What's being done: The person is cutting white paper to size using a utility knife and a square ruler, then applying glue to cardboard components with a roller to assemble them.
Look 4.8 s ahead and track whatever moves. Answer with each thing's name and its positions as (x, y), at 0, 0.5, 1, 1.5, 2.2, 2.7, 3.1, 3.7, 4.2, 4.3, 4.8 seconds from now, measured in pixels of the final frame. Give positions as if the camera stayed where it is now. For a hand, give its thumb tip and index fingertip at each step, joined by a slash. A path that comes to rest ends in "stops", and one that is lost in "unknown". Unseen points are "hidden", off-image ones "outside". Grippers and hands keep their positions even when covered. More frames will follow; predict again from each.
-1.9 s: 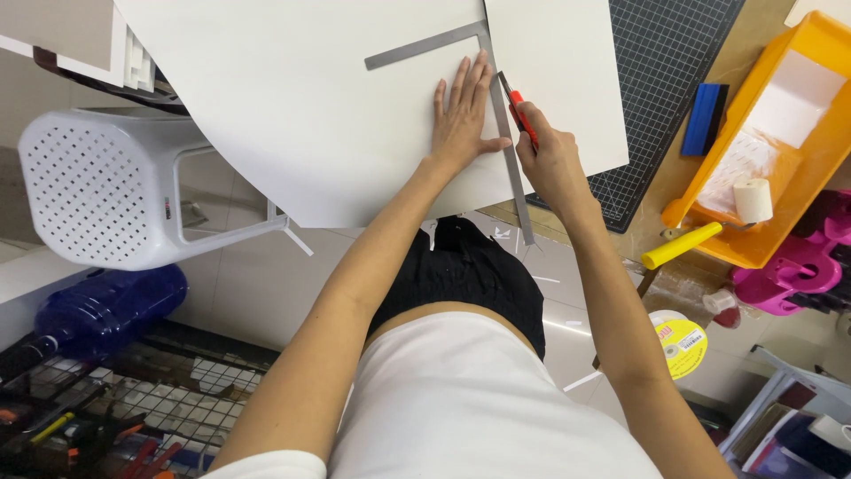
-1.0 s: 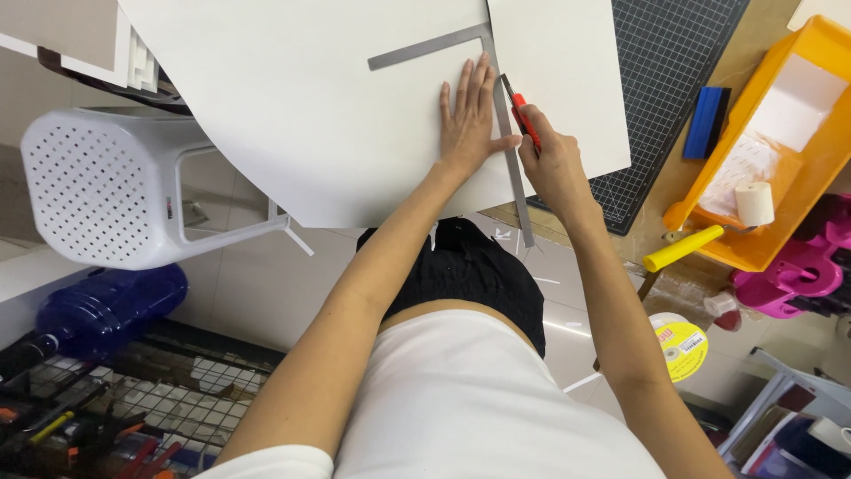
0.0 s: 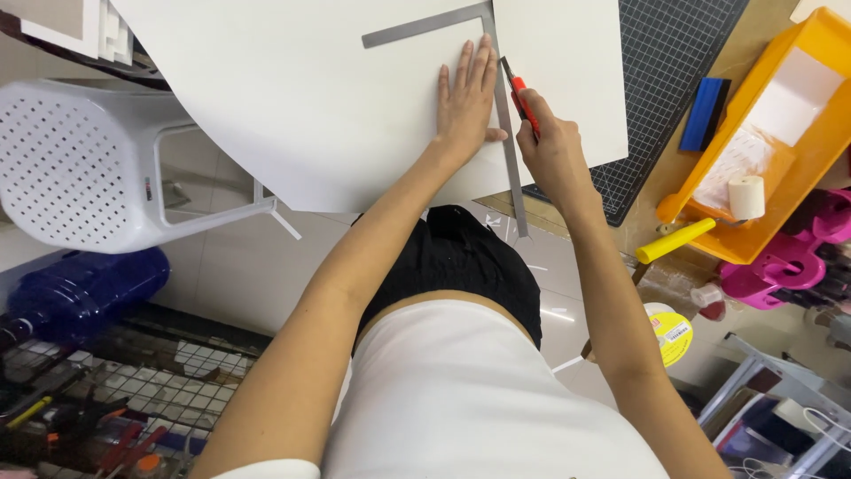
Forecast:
red utility knife: (521, 100) (528, 163) (600, 149) outside outside outside hidden outside outside outside (640, 113)
metal L-shaped square ruler: (500, 84) (499, 84) (499, 83) (516, 83) (529, 91) (534, 91) (537, 93) (534, 91) (531, 90) (528, 85) (498, 91)
large white paper sheet: (319, 92) (321, 96) (316, 79) (337, 50) (322, 69) (324, 55) (337, 65) (334, 63) (331, 61) (333, 53) (339, 72)
long curled white paper strip: (561, 80) (561, 80) (561, 80) outside outside outside outside outside outside outside outside
right hand: (528, 124)/(516, 96) (533, 190)/(525, 161) (587, 182)/(602, 151) (598, 36)/(629, 29) outside (802, 3)/outside unknown

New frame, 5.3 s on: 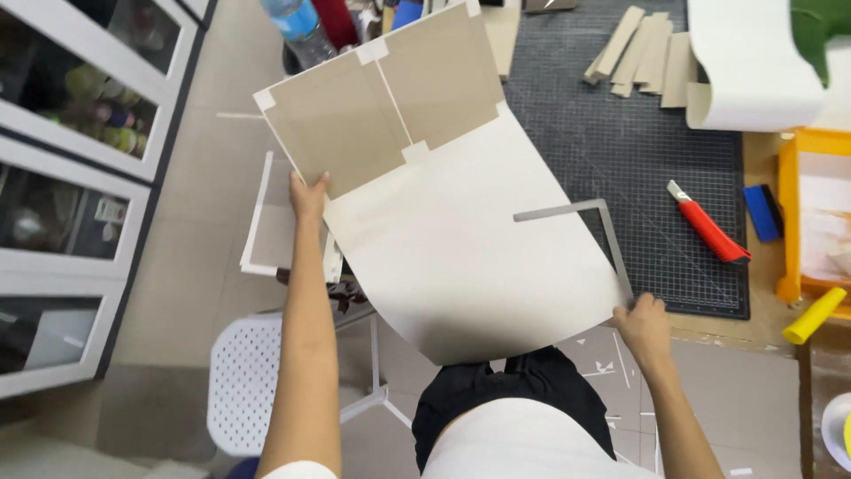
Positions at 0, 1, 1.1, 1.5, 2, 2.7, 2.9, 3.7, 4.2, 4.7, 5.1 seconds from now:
red utility knife: (707, 226) (707, 226) (707, 226) (707, 226) (707, 226) (707, 226) (707, 226) (707, 226) (707, 226) (708, 228) (478, 149)
metal L-shaped square ruler: (613, 243) (714, 196) (727, 192) (720, 162) stops
large white paper sheet: (472, 246) (547, 263) (554, 262) (512, 275) (513, 266) (511, 256) (506, 262) (641, 175) (566, 96) stops
two-panel cardboard piece on white backing: (390, 100) (495, 138) (498, 140) (506, 140) (523, 127) (531, 127) (530, 136) (484, 102) (442, 213) (470, 221) (470, 225)
left hand: (331, 165)/(303, 163) (423, 196)/(413, 186) (421, 195)/(412, 187) (418, 176)/(413, 162) (452, 183)/(434, 153) (458, 243)/(443, 217) (425, 171)/(412, 159) (463, 267)/(453, 254) (533, 259)/(528, 264) (551, 211)/(561, 205) (463, 175)/(424, 148)
right hand: (627, 306)/(642, 301) (697, 255)/(704, 248) (713, 251)/(725, 243) (703, 223)/(720, 210) (595, 243)/(621, 225) (585, 265)/(611, 248) (616, 253)/(641, 247) (758, 10)/outside (647, 172)/(648, 150) (716, 201)/(709, 209) (477, 151)/(475, 126)

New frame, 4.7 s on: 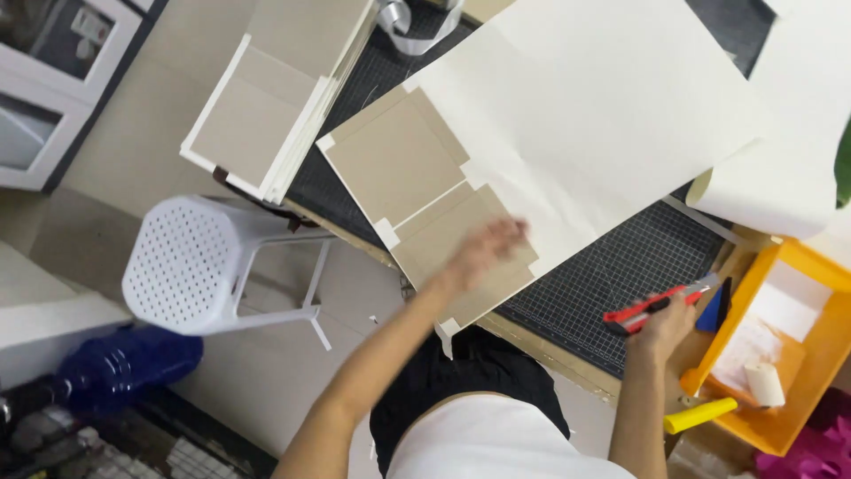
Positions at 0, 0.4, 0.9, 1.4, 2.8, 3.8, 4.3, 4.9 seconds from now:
red utility knife: (658, 305) (461, 131) (421, 101) (427, 119) (481, 209) (489, 216) (520, 257) (577, 269)
large white paper sheet: (585, 113) (585, 113) (585, 113) (585, 113) (591, 135) (580, 142) (580, 157) (580, 152)
two-panel cardboard piece on white backing: (428, 206) (435, 206) (430, 201) (422, 207) (416, 220) (415, 221) (420, 218) (417, 214)
left hand: (512, 231)/(526, 228) (449, 151)/(420, 105) (440, 160)/(416, 103) (450, 162)/(416, 104) (479, 201)/(473, 145) (475, 210)/(472, 145) (474, 211)/(474, 145) (459, 232)/(434, 188)
right hand: (677, 284)/(667, 288) (463, 135)/(473, 106) (435, 120)/(422, 94) (449, 128)/(429, 117) (491, 215)/(478, 203) (504, 230)/(489, 212) (532, 273)/(519, 252) (569, 283)/(565, 253)

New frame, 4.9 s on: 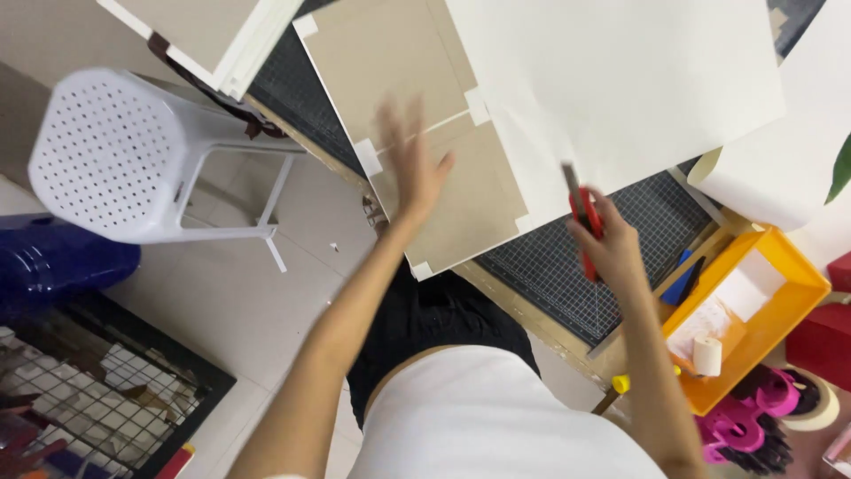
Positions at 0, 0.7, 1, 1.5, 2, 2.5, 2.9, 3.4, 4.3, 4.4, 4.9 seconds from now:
red utility knife: (582, 220) (564, 193) (537, 136) outside outside outside (578, 122) (554, 206) (565, 175) (543, 177) (496, 221)
large white paper sheet: (618, 87) (608, 73) (611, 47) (611, 47) (611, 47) (611, 47) (611, 47) (621, 58) (614, 69) (613, 73) (611, 76)
two-panel cardboard piece on white backing: (415, 130) (406, 159) (414, 160) (409, 154) (410, 154) (414, 155) (411, 156) (424, 149) outside stops
left hand: (458, 160)/(443, 102) (399, 268)/(391, 257) (432, 219)/(423, 232) (479, 132)/(481, 96) (481, 136)/(478, 96) (482, 137)/(479, 98) (428, 146)/(421, 114) (382, 164)/(362, 161) (367, 61)/(378, 16) (416, 117)/(421, 72) (508, 98)/(486, 98)
right hand: (569, 233)/(570, 200) (530, 213)/(572, 186) (552, 172)/(561, 122) outside outside outside (581, 128)/(581, 100) (557, 217)/(558, 181) (564, 182)/(583, 157) (541, 191)/(565, 165) (494, 207)/(514, 173)

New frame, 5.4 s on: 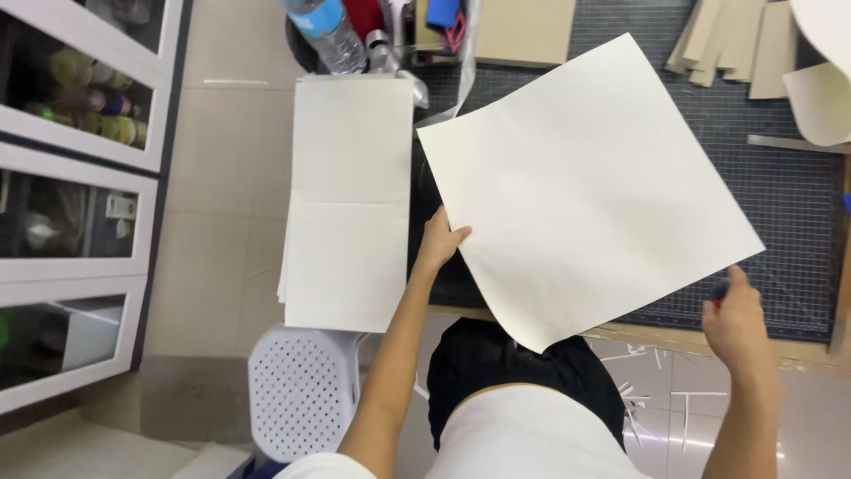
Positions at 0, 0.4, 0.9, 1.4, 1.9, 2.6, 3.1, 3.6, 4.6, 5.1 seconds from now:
red utility knife: (721, 293) (817, 242) (821, 209) (806, 202) stops
large white paper sheet: (585, 193) (606, 184) (595, 192) (586, 221) (661, 256) (589, 242) (580, 243) (581, 230) stops
two-panel cardboard piece on white backing: (348, 204) (348, 204) (348, 204) (348, 204) (348, 204) (348, 204) (348, 204) (348, 200) (570, 213) (581, 205)
left hand: (472, 225)/(460, 203) (480, 185)/(479, 164) (465, 197)/(455, 195) (461, 195)/(457, 180) (518, 261)/(509, 233) (476, 269)/(463, 222) (473, 264)/(458, 228) (404, 201)/(383, 170) (582, 164)/(582, 160) (596, 155)/(603, 148)
right hand: (713, 307)/(738, 274) (762, 251)/(727, 210) (764, 202)/(763, 162) (690, 251)/(704, 248) (687, 354)/(703, 357) (627, 366)/(637, 374) (614, 299)/(650, 274) (609, 293)/(652, 274) (659, 295)/(695, 280) (659, 288)/(684, 271)

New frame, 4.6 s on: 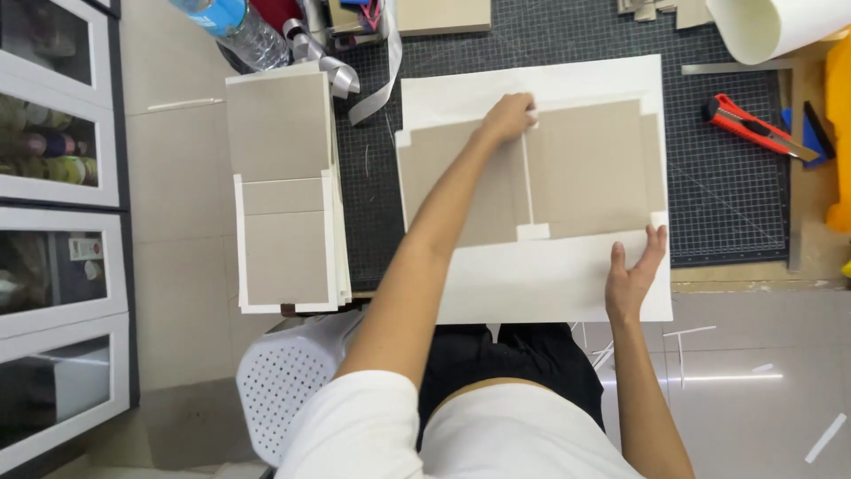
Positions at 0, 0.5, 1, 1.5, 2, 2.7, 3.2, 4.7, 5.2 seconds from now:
large white paper sheet: (535, 259) (535, 259) (535, 259) (535, 259) (535, 259) (535, 259) (502, 188) (543, 178) (556, 182)
two-panel cardboard piece on white backing: (528, 176) (532, 166) (544, 156) (600, 188) (607, 188) (605, 191) (594, 185) (300, 195) (300, 195)
left hand: (532, 124)/(531, 119) (541, 112)/(547, 104) (517, 116)/(519, 114) (537, 184)/(531, 185) (547, 178)/(540, 181) (544, 181)/(537, 183) (531, 177)/(523, 172) (446, 146)/(442, 124) (436, 26)/(420, 9)
right hand: (618, 243)/(650, 222) (617, 236)/(639, 214) (641, 246)/(657, 231) (785, 360)/(775, 342) (747, 357)/(736, 339) (717, 342)/(701, 325) (660, 309)/(633, 298) (571, 190)/(587, 169) (490, 11)/outside

